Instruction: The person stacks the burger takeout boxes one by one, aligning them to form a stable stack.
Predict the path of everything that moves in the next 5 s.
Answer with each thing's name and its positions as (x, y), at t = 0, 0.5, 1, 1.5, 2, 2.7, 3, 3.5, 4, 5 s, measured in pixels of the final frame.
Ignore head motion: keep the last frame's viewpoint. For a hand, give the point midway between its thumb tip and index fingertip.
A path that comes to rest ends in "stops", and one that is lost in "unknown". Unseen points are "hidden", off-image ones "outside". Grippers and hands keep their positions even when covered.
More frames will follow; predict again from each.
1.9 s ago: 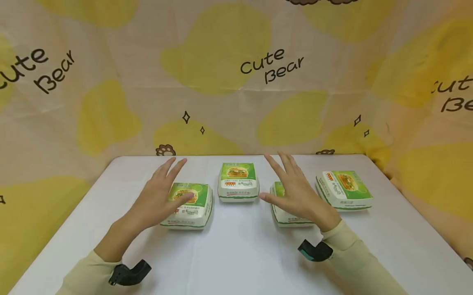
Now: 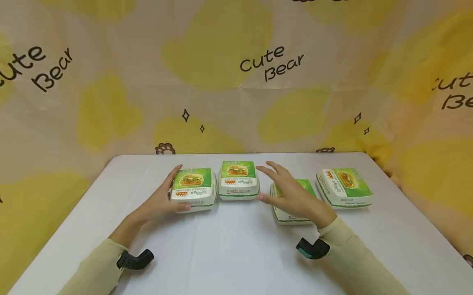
green and white burger box: (238, 180) (238, 180) (238, 181) (239, 182) (241, 182) (241, 185) (242, 188) (241, 191) (241, 191) (237, 179)
right hand: (254, 183) (254, 183) (249, 170) (243, 180) (245, 188) (246, 188) (246, 188) (246, 192) (245, 188) (242, 178)

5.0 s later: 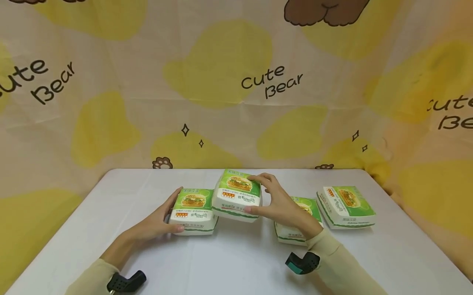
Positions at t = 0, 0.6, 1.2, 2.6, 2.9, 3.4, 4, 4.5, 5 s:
green and white burger box: (237, 195) (232, 193) (217, 191) (196, 192) stops
left hand: (179, 207) (179, 206) (178, 207) (181, 210) (181, 210) (181, 212) (180, 210) (180, 210) (169, 201)
right hand: (243, 193) (239, 191) (223, 189) (202, 191) (201, 191) (201, 191) (201, 190) (201, 191) (202, 186)

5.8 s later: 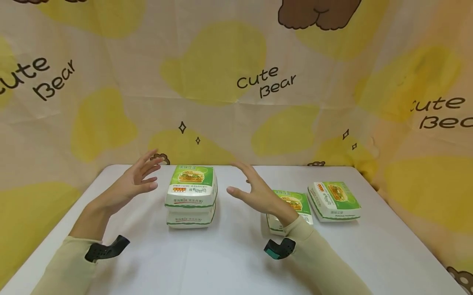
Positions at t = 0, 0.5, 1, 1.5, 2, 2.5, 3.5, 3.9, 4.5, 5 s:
green and white burger box: (289, 213) (289, 213) (289, 213) (289, 213) (289, 213) (289, 213) (283, 205) (282, 206) stops
left hand: (155, 167) (163, 165) (163, 167) (167, 167) (168, 169) (170, 172) (170, 179) stops
right hand: (226, 176) (246, 182) (267, 180) (275, 181) (280, 185) (284, 198) (280, 203) (279, 204) stops

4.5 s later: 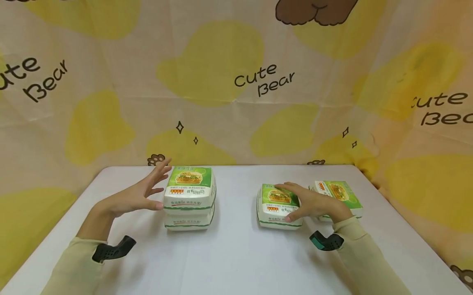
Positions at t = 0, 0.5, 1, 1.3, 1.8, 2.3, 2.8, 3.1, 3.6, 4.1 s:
green and white burger box: (279, 206) (279, 206) (278, 206) (277, 206) (277, 205) (273, 204) (268, 193) (266, 190) (270, 172) (257, 171)
right hand: (277, 203) (276, 202) (275, 202) (274, 201) (275, 203) (271, 201) (268, 190) (267, 187) (274, 170) (260, 167)

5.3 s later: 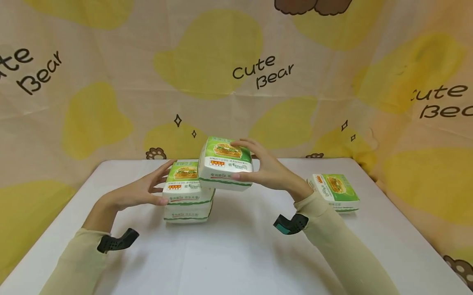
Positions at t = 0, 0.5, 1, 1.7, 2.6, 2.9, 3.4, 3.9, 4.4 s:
green and white burger box: (226, 163) (215, 160) (205, 160) (189, 161) (183, 163) (182, 164) (182, 163) (185, 163) (186, 164)
left hand: (169, 179) (168, 179) (170, 179) (168, 179) (170, 184) (170, 185) (169, 184) (167, 178) (159, 173)
right hand: (229, 161) (218, 157) (206, 154) (188, 155) (182, 158) (182, 158) (181, 158) (184, 156) (192, 151)

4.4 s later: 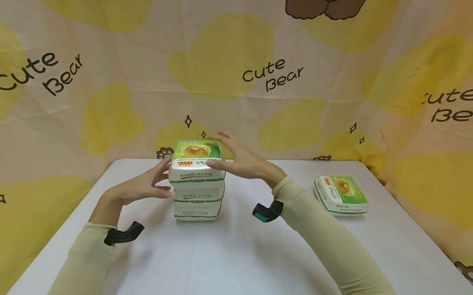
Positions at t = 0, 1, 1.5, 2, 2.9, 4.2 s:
green and white burger box: (341, 195) (341, 195) (341, 195) (341, 195) (341, 195) (325, 194)
left hand: (171, 172) (153, 149) (155, 148) (158, 146) (166, 149) (174, 158)
right hand: (204, 150) (253, 157) (290, 163) (319, 166) (332, 183) (321, 189)

